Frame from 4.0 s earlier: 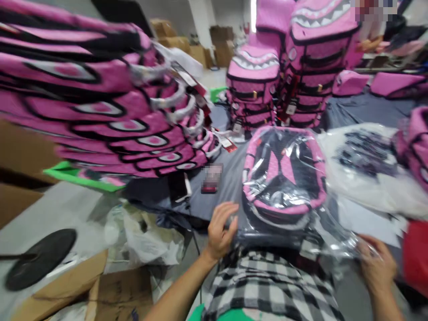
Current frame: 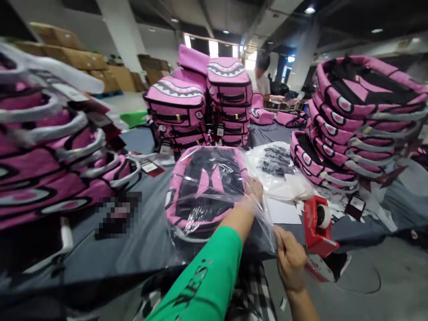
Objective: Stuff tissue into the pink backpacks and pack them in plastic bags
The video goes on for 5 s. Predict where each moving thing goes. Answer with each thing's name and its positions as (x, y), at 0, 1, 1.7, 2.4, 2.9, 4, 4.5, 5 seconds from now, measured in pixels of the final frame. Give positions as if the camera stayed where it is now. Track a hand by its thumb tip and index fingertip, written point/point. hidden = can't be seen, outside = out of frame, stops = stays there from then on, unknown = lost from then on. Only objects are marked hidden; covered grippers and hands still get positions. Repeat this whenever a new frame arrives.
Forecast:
clear plastic bag: (215, 201) (205, 211) (219, 208) (217, 208) (215, 210) (219, 201) stops
left hand: (261, 187)/(263, 181) (112, 281)/(120, 283) (163, 243)/(164, 255) (158, 242)/(159, 249) unknown
right hand: (278, 234)/(272, 226) (297, 249)/(305, 253) (263, 229)/(271, 240) (266, 229)/(270, 236) (277, 236)/(284, 248) (290, 236)/(285, 239) (283, 223)/(280, 227) (284, 223)/(280, 227)

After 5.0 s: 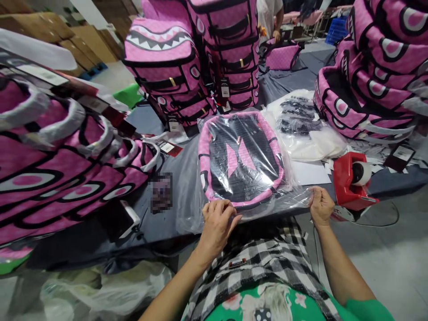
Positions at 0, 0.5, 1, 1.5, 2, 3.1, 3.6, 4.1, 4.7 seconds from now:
clear plastic bag: (242, 169) (243, 167) (234, 168) (234, 166) (241, 166) (245, 164) stops
left hand: (237, 213)/(235, 215) (239, 200)/(234, 208) (239, 200)/(235, 209) (240, 200)/(236, 208) (239, 198)/(236, 208) (213, 203)/(213, 206) (216, 200)/(216, 203) (217, 200)/(216, 203) (218, 199)/(218, 199)
right hand: (316, 187)/(308, 190) (309, 182)/(305, 188) (381, 191)/(377, 198) (378, 199)/(381, 209) (282, 205)/(291, 209) (255, 210)/(259, 200) (372, 190)/(373, 195) (342, 206)/(353, 218) (223, 202)/(224, 190)

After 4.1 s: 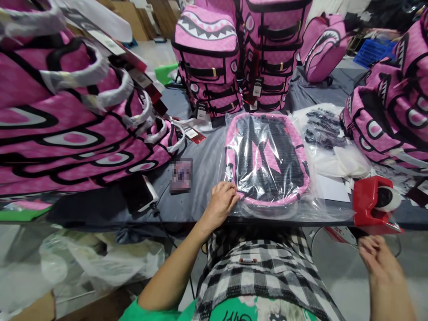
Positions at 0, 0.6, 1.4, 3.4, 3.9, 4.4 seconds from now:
pink shark backpack: hidden hidden outside hidden (227, 147) (237, 191)
left hand: (239, 196)/(238, 199) (240, 196)/(240, 195) (224, 167)/(222, 164) unknown
right hand: (366, 230)/(374, 244) (245, 199)/(247, 188) (336, 199)/(338, 199) unknown

